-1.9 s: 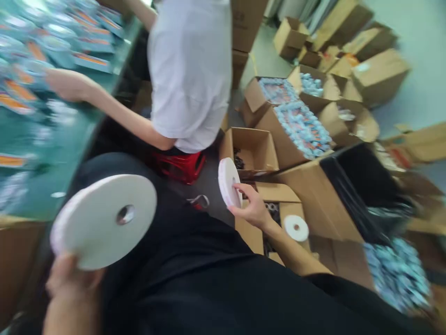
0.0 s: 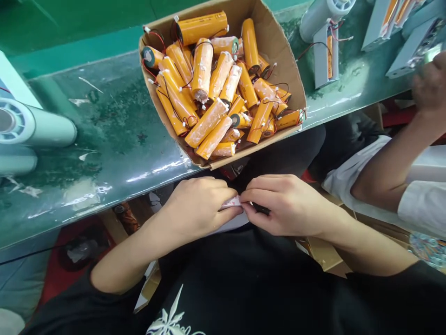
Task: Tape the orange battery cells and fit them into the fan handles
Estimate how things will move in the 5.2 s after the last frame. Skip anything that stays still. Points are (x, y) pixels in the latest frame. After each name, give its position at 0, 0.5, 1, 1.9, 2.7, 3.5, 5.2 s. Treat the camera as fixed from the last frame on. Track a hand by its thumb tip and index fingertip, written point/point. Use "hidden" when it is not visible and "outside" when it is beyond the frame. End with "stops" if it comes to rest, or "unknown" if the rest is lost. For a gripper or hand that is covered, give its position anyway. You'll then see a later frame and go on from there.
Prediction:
white tape roll: (233, 208) (239, 205) (239, 207) (236, 211) (192, 227) (166, 219) (195, 219)
left hand: (240, 205)/(227, 208) (241, 198)/(231, 204) (239, 201)/(231, 209) (234, 207)/(226, 215) (171, 242)/(183, 213) (169, 200)/(185, 183) (185, 148)/(208, 120)
right hand: (246, 203)/(244, 209) (252, 196)/(250, 206) (252, 199)/(250, 207) (243, 206)/(246, 208) (282, 179)/(286, 189) unknown

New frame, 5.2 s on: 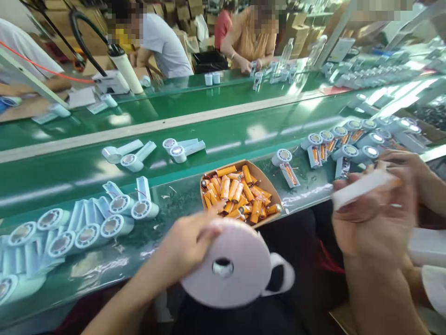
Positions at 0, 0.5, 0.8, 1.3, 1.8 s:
white tape roll: (225, 263) (218, 181) stops
orange battery cell: hidden (311, 202) (293, 175) (239, 142) hidden
light blue fan housing: (186, 150) (201, 144) (206, 142) (228, 151) (228, 143)

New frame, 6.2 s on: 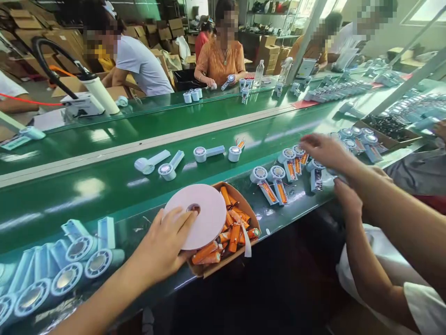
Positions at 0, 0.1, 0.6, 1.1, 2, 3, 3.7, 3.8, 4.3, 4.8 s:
white tape roll: (195, 215) (193, 214) (159, 218) (175, 243) (167, 215) (193, 246) (193, 246) (193, 246) (193, 243) (125, 210)
orange battery cell: hidden hidden hidden hidden hidden (246, 114) (225, 152) (222, 157) stops
light blue fan housing: (207, 153) (207, 153) (207, 153) (207, 153) (207, 153) (225, 157) (226, 145) (216, 150) stops
left hand: (186, 245)/(197, 215) (179, 241)/(196, 215) (169, 249)/(156, 222) (171, 282)/(173, 253) (169, 268)/(180, 233) (218, 163)/(220, 164) (225, 157)/(229, 152) (218, 188)/(224, 177) (184, 277)/(191, 249) (153, 245)/(128, 223)

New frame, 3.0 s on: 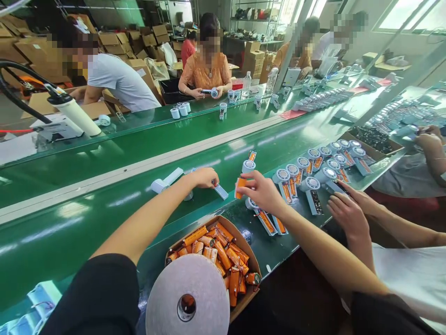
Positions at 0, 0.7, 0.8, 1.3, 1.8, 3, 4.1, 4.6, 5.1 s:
white tape roll: (187, 300) (187, 300) (187, 300) (190, 299) (109, 273) (147, 293) (144, 297) (179, 281) (178, 278)
orange battery cell: (240, 188) (218, 236) (215, 243) stops
orange battery cell: hidden hidden hidden hidden hidden (204, 273) (201, 286) (286, 179) (257, 227)
light blue fan housing: (219, 190) (219, 195) (207, 243) stops
light blue fan housing: (186, 215) (186, 215) (186, 215) (186, 215) (186, 215) (186, 215) (186, 215) (186, 215) (225, 163)
left hand: (212, 187)/(214, 187) (219, 187)/(223, 178) (213, 230)/(220, 213) outside/(187, 310) (141, 315)/(108, 301) outside/(152, 310) outside/(150, 309) (174, 332)/(189, 283) (240, 177)/(233, 170)
right hand: (236, 190)/(239, 180) (218, 194)/(219, 186) (222, 211)/(220, 202) outside outside (192, 289)/(188, 251) (196, 301)/(201, 290) (276, 189)/(275, 183) (254, 227)/(254, 209)

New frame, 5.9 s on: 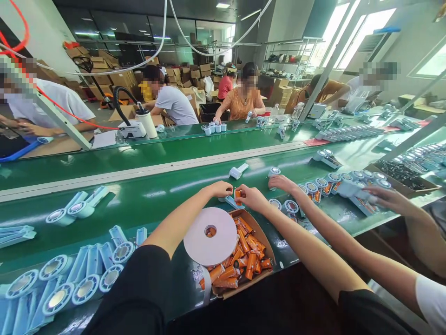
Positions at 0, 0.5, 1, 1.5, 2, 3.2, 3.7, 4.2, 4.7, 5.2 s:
white tape roll: (210, 235) (210, 235) (211, 235) (192, 232) (187, 232) (220, 231) stops
orange battery cell: hidden hidden hidden hidden (238, 238) (313, 213) (315, 229) (253, 187) (243, 188) (233, 188)
light blue fan housing: (231, 200) (229, 201) (229, 191) (271, 186) stops
light blue fan housing: (238, 171) (238, 171) (238, 171) (238, 171) (238, 171) (238, 171) (266, 160) (226, 189) (219, 190) (224, 185)
left hand: (232, 197)/(229, 197) (234, 194)/(233, 197) (197, 265)/(214, 235) (186, 269)/(186, 238) (184, 263)/(186, 240) (233, 214)/(234, 199) (261, 172)/(260, 163) (212, 198)/(216, 198) (223, 188)/(223, 190) (223, 185)/(224, 182)
right hand: (235, 200)/(232, 192) (234, 207)/(233, 203) (236, 191)/(230, 186) (236, 246)/(230, 241) (237, 234)/(238, 218) (310, 213)/(314, 202) (310, 252)/(307, 242) (243, 189)/(245, 183) (220, 189)/(223, 184) (233, 187)/(234, 184)

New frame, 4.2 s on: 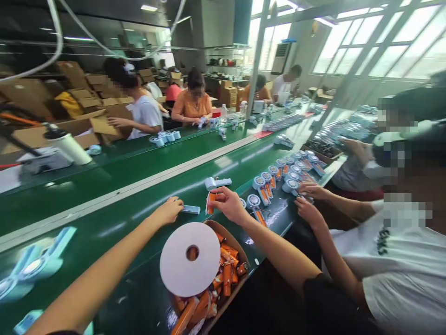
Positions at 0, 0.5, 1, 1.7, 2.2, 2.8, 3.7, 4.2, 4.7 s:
white tape roll: (190, 259) (190, 259) (190, 259) (166, 249) (134, 266) (157, 265) (162, 279) (157, 277) (185, 307)
orange battery cell: (210, 203) (200, 207) (188, 211) (184, 232) stops
orange battery cell: hidden hidden hidden hidden hidden (205, 232) (204, 257) (209, 247) (228, 230)
light blue fan housing: (188, 209) (179, 214) (182, 208) (177, 233) stops
left hand: (176, 222)/(181, 221) (187, 206)/(187, 208) (185, 205)/(187, 200) (160, 296)/(155, 267) (149, 310)/(126, 276) (163, 308)/(152, 272) (146, 322)/(167, 283) (162, 310)/(166, 277) (157, 237)/(153, 228)
right hand: (204, 205)/(206, 196) (181, 212)/(184, 204) (192, 207)/(193, 202) outside (218, 239)/(216, 238) (206, 247)/(198, 242) (197, 254)/(191, 258) (200, 262)/(205, 231) (222, 236)/(235, 214)

